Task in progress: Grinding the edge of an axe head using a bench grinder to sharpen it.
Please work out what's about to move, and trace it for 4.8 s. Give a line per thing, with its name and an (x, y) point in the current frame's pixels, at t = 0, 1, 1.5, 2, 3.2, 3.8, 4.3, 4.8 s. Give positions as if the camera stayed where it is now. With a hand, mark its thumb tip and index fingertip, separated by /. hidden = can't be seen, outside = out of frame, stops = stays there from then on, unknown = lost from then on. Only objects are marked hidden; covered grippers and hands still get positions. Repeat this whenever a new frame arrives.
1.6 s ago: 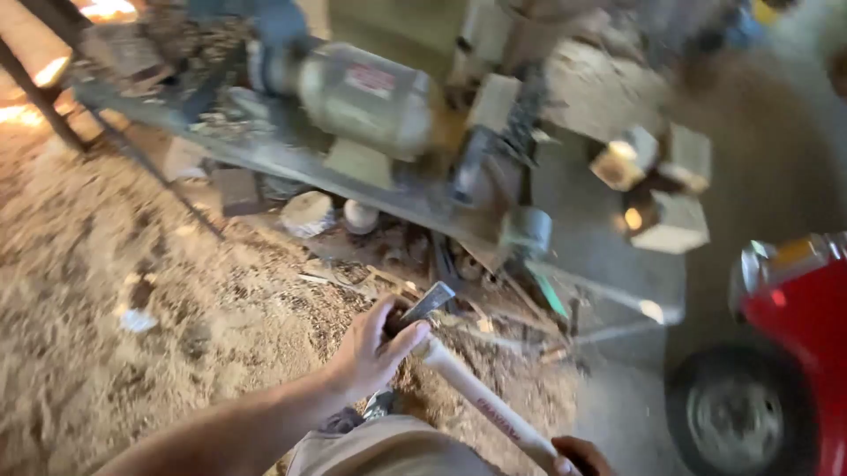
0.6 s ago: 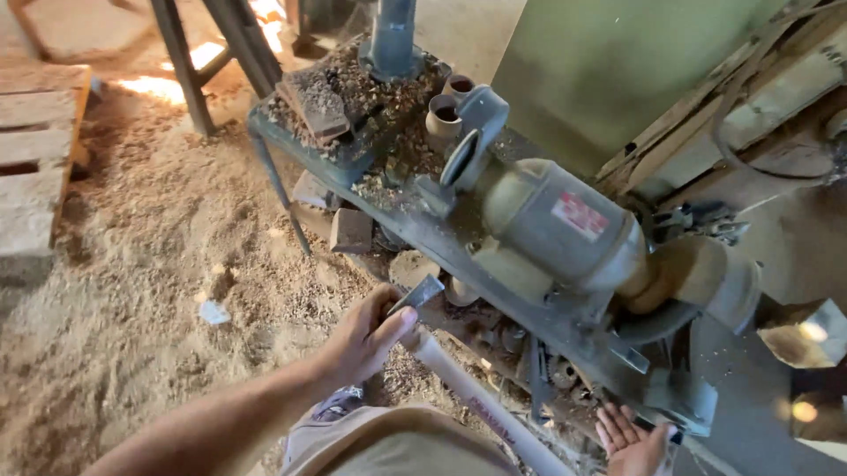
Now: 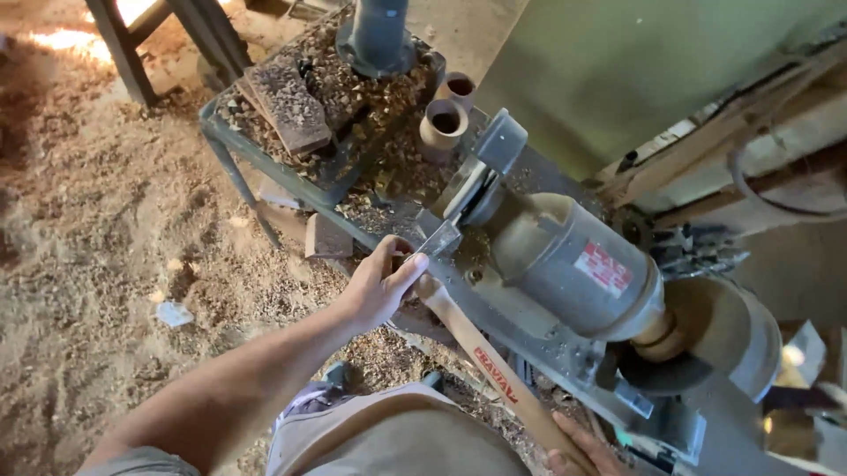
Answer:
small axe (adze) with steel head and wooden handle: (476, 346) (487, 318) (481, 322) (477, 317) (485, 324) (485, 325) (476, 316) (481, 311)
left hand: (422, 257)/(415, 269) (420, 263)/(423, 230) (420, 259)/(422, 225) (414, 254)/(418, 220) (425, 260)/(427, 233) (424, 264)/(425, 232) (415, 257)/(415, 220) (417, 251)/(413, 216)

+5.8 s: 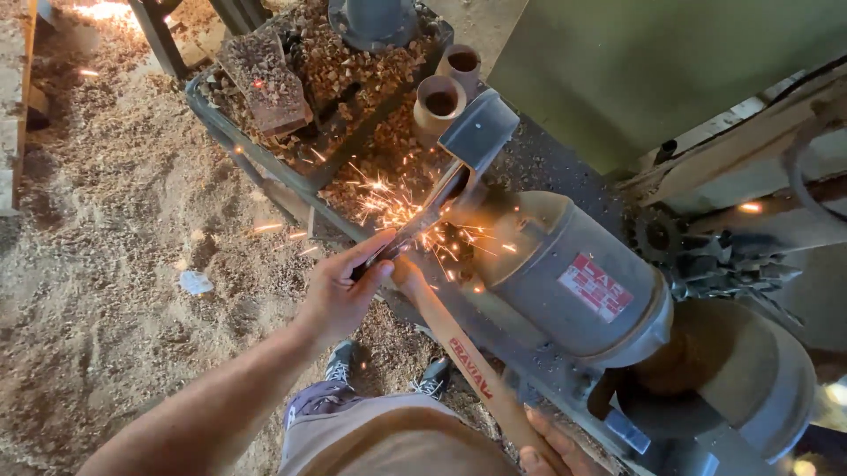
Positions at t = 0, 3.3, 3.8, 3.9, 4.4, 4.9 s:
small axe (adze) with steel head and wooden handle: (453, 337) (176, 402) (213, 447) (234, 473) outside outside
left hand: (386, 270)/(388, 234) (103, 371)/(115, 256) (129, 407)/(134, 302) (154, 424)/(160, 324) (334, 461)/(349, 457) outside

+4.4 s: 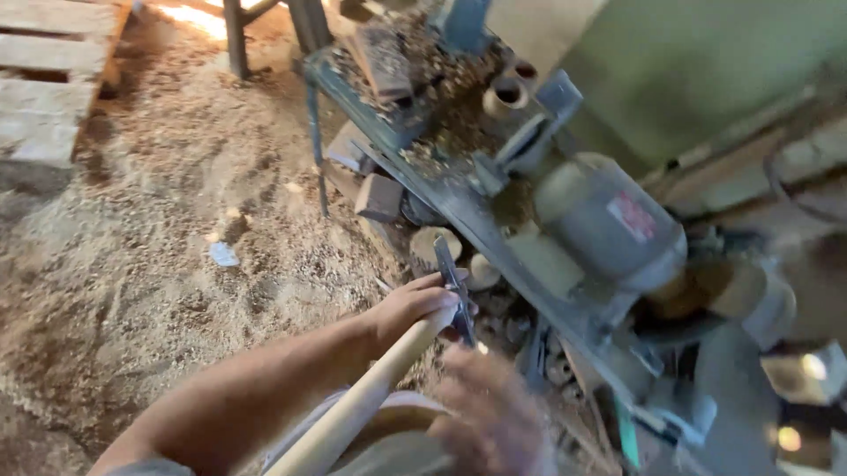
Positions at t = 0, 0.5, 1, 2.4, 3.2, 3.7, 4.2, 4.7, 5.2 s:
small axe (adze) with steel head and wooden handle: (384, 374) (348, 331) (326, 243) (422, 133) (385, 151) (351, 111) (396, 133) (421, 131) (422, 127)
flat wooden block covered in shavings: (381, 62) (381, 62) (381, 62) (381, 62) (383, 59) (401, 43) (422, 24) (446, 2) (446, 2)
left hand: (454, 298)/(459, 304) (403, 285)/(442, 289) (283, 218)/(364, 216) (383, 100)/(389, 100) (349, 61)/(395, 50) (328, 33)/(370, 40) (359, 90)/(381, 100) (385, 100)/(406, 100) (384, 94)/(407, 97)
right hand: (463, 410)/(464, 362) (428, 333)/(417, 332) (388, 273)/(387, 280) (454, 178)/(441, 174) (443, 217)/(420, 212) (398, 168)/(368, 177) (434, 195)/(420, 187) (464, 186)/(442, 193) (466, 181)/(446, 188)

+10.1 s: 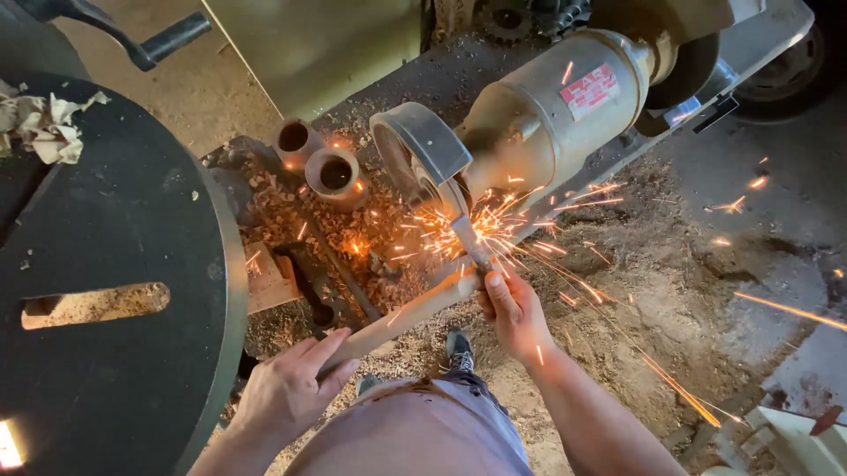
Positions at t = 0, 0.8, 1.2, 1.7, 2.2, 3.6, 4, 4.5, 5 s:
small axe (adze) with steel head and wooden handle: (408, 316) (424, 319) (417, 356) (412, 402) (483, 401) (400, 345) (400, 325) (402, 318) (405, 314)
left hand: (351, 367)/(346, 328) (359, 363)/(353, 322) (337, 409)/(337, 365) (329, 464)/(353, 397) (361, 467)/(384, 409) (338, 415)/(331, 360) (344, 387)/(337, 338) (337, 370)/(338, 329) (339, 364)/(343, 323)
right hand: (495, 276)/(482, 295) (522, 290)/(519, 319) (503, 340)/(506, 337) (501, 371)/(494, 319) (578, 348)/(578, 296) (486, 317)/(475, 315) (492, 289)/(479, 303) (491, 283)/(476, 292) (494, 283)/(485, 302)

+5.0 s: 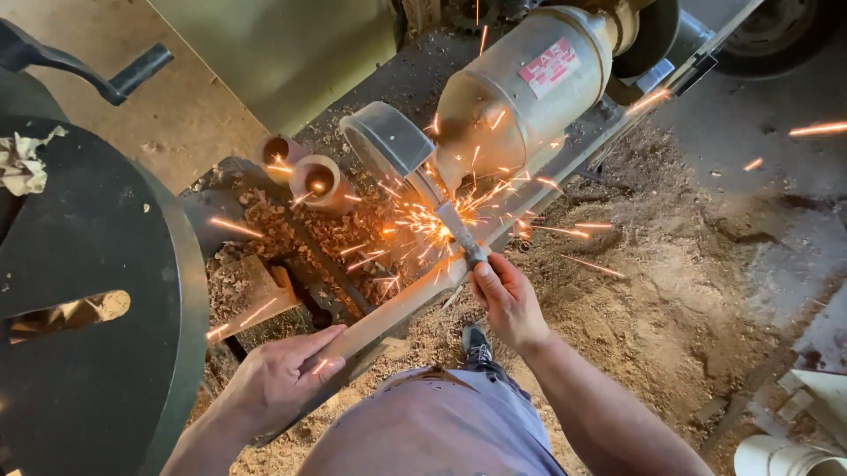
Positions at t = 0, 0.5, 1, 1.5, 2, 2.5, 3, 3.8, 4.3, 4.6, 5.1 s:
right hand: (479, 268)/(474, 287) (484, 265)/(472, 274) (485, 260)/(471, 273) (481, 265)/(473, 281) (476, 269)/(472, 291) (479, 267)/(471, 284) (485, 264)/(470, 271) (484, 262)/(481, 282) (485, 262)/(474, 274) (482, 264)/(469, 272) (474, 268)/(470, 289)

